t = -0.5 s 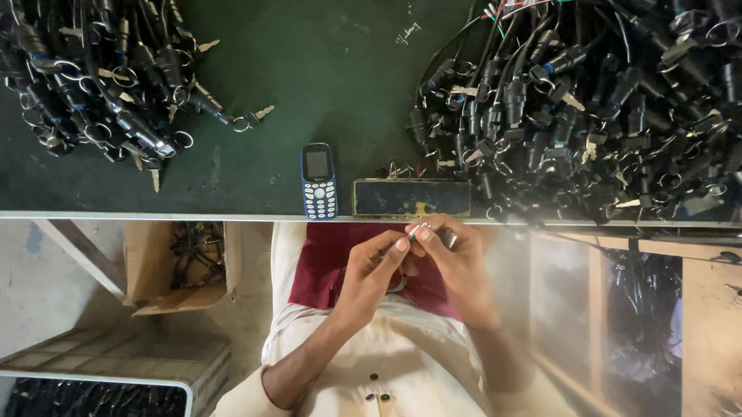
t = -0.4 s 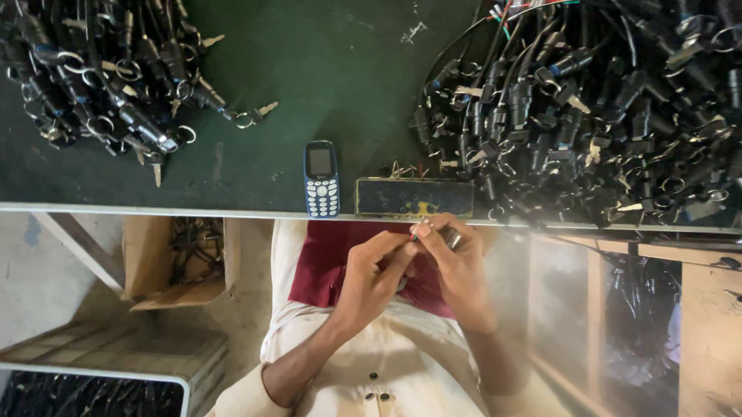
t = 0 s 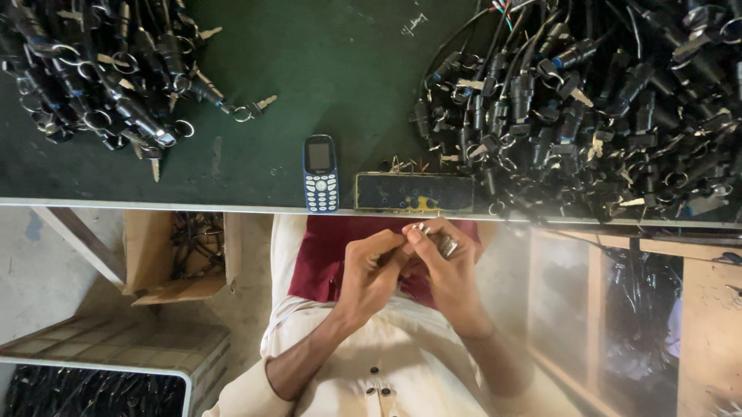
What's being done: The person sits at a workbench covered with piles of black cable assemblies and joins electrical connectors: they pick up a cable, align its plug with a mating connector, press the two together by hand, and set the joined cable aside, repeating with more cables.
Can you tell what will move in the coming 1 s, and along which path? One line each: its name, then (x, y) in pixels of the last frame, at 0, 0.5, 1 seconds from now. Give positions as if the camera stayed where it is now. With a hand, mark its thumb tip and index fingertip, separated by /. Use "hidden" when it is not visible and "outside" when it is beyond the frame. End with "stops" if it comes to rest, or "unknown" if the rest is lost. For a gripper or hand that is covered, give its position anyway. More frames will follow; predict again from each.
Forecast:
left hand: (412, 244)/(410, 252) (414, 248)/(417, 254) (408, 245)/(419, 266)
right hand: (416, 234)/(410, 236) (426, 235)/(418, 236) (433, 247)/(414, 234)

